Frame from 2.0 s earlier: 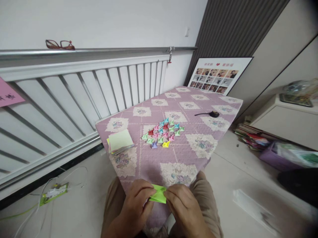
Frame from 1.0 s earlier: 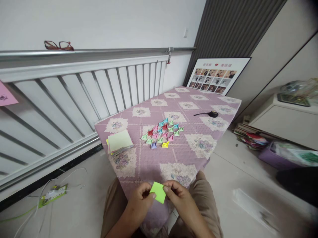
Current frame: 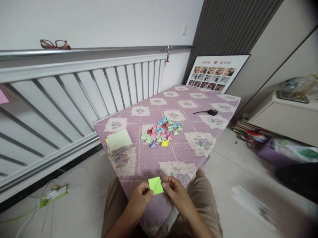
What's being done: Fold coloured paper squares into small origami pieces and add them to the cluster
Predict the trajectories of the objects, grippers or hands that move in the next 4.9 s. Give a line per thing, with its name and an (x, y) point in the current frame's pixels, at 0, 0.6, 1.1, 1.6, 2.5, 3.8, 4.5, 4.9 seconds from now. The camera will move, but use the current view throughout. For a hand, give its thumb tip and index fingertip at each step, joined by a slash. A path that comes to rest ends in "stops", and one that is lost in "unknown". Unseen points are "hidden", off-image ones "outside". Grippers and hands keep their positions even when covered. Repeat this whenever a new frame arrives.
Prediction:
left hand: (152, 192)/(153, 192) (151, 185)/(152, 182) (149, 190)/(152, 187) (148, 189)/(151, 187) (150, 188)/(150, 189) (150, 188)/(151, 190) (150, 191)/(149, 192) (149, 193)/(149, 194)
right hand: (162, 183)/(162, 180) (160, 185)/(162, 189) (161, 190)/(157, 187) (162, 188)/(160, 189) (159, 188)/(160, 192) (158, 189)/(158, 189) (159, 189)/(160, 196) (160, 193)/(158, 194)

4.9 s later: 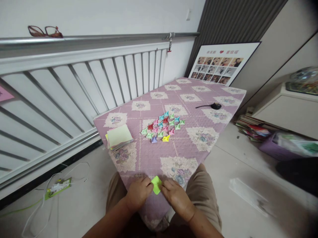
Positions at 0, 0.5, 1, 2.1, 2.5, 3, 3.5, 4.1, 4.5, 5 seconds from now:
left hand: (150, 188)/(150, 189) (151, 197)/(156, 188) (151, 192)/(153, 190) (151, 185)/(152, 185) (152, 186)/(151, 189) (148, 190)/(149, 193) (149, 186)/(148, 189) (149, 186)/(148, 188) (151, 188)/(153, 189) (153, 192)/(157, 190)
right hand: (161, 188)/(159, 189) (165, 196)/(158, 187) (162, 185)/(162, 185) (162, 186)/(161, 186) (158, 186)/(159, 189) (159, 189)/(159, 190) (158, 183)/(161, 188) (158, 183)/(161, 187) (160, 185)/(161, 187) (161, 185)/(161, 186)

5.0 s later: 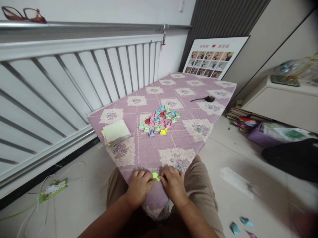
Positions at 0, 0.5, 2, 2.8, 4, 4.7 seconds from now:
lime green origami paper: (156, 177) (154, 177) (156, 170) (153, 179) (151, 177) (150, 180)
left hand: (154, 184)/(158, 181) (150, 182)/(155, 180) (152, 173)/(154, 173) (148, 179)/(152, 179) (149, 190)/(153, 183) (152, 193)/(153, 184)
right hand: (161, 176)/(162, 177) (158, 179)/(156, 178) (158, 173)/(158, 176) (157, 177)/(156, 180) (157, 187)/(151, 182) (155, 182)/(150, 175)

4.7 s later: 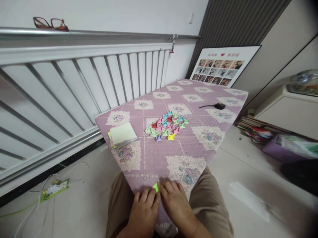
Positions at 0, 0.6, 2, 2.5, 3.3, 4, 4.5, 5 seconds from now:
lime green origami paper: (156, 188) (158, 189) (163, 191) (162, 193) (160, 196) stops
left hand: (158, 203)/(160, 193) (150, 195)/(156, 185) (160, 190)/(161, 186) (159, 192)/(161, 187) (154, 200)/(160, 196) (155, 196)/(158, 199) (155, 193)/(155, 197) (155, 191)/(154, 195)
right hand: (162, 191)/(157, 183) (163, 189)/(161, 187) (168, 188)/(167, 188) (166, 199)/(163, 195) (164, 199)/(162, 197) (163, 197)/(163, 199) (163, 193)/(165, 198) (162, 191)/(166, 196)

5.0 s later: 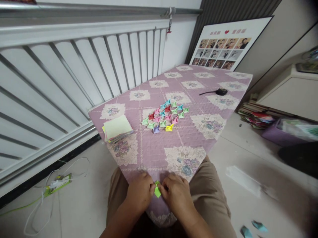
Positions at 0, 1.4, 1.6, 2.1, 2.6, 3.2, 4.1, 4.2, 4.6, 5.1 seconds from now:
lime green origami paper: (157, 190) (157, 190) (157, 187) (159, 187) (159, 185) (159, 188) (160, 188) (161, 188) (158, 183) (159, 183)
left hand: (152, 185)/(152, 188) (150, 193)/(157, 188) (152, 186)/(157, 186) (155, 184)/(155, 187) (153, 181)/(155, 183) (155, 186)/(154, 188) (154, 189)/(160, 187) (152, 188)/(160, 186) (152, 184)/(157, 181) (156, 182)/(157, 184)
right hand: (160, 184)/(164, 189) (159, 195)/(156, 187) (159, 191)/(156, 187) (163, 186)/(161, 186) (163, 183)/(161, 183) (162, 189)/(160, 188) (167, 190)/(161, 187) (168, 190)/(164, 187) (165, 186)/(163, 186) (163, 181)/(162, 184)

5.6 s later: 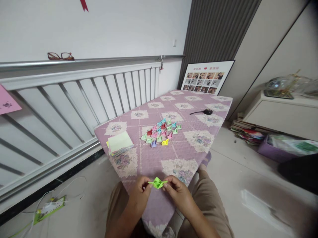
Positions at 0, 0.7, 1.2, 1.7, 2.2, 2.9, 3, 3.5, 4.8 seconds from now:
lime green origami paper: (158, 183) (159, 190) (157, 190) (156, 192) (156, 179) (160, 149) stops
left hand: (149, 184)/(150, 185) (151, 192)/(154, 194) (150, 194)/(154, 194) (150, 195)/(154, 194) (148, 185)/(152, 185) (155, 151)/(157, 151) (155, 151)/(157, 150) (150, 154)/(152, 150) (125, 146)/(123, 143)
right hand: (164, 183)/(164, 186) (168, 188)/(166, 188) (163, 189)/(158, 188) (158, 187)/(156, 189) (169, 173)/(166, 170) (174, 167)/(170, 165) (174, 167)/(170, 165) stops

